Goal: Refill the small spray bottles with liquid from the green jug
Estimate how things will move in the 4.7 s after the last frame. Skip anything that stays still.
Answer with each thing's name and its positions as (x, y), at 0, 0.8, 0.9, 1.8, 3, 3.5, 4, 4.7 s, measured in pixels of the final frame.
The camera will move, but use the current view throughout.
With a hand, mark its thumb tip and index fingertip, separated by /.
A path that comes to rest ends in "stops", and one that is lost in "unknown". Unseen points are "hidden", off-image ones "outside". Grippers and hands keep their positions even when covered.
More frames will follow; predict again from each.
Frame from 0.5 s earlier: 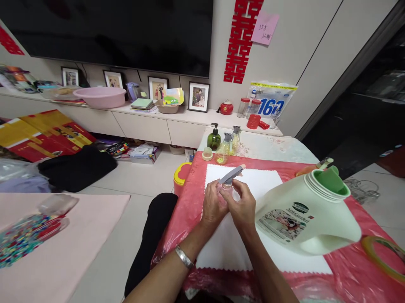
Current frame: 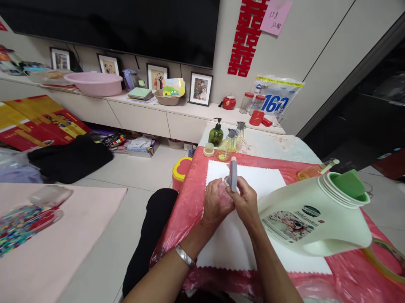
large pale green jug: (313, 217) (313, 217) (313, 217) (313, 217) (313, 217) (313, 217) (313, 217) (302, 210)
gray spray head with tube: (233, 174) (231, 178) (230, 178) (232, 181) (227, 164) (222, 172) stops
left hand: (234, 193)/(223, 180) (235, 192)/(229, 184) (233, 190)/(228, 183) (234, 192)/(231, 186) (231, 197)/(214, 179) (234, 197)/(218, 179) stops
right hand: (228, 186)/(227, 181) (225, 187)/(228, 177) (224, 186)/(228, 180) (223, 188)/(228, 181) (224, 164)/(227, 164) (246, 183)/(239, 172) unknown

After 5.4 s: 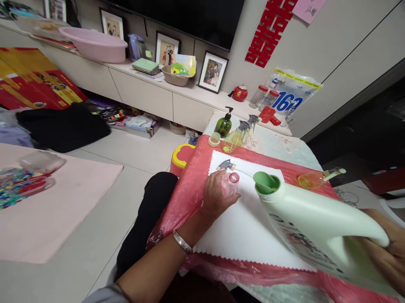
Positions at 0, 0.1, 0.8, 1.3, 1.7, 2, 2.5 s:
large pale green jug: (315, 225) (316, 227) (304, 217) (308, 217) stops

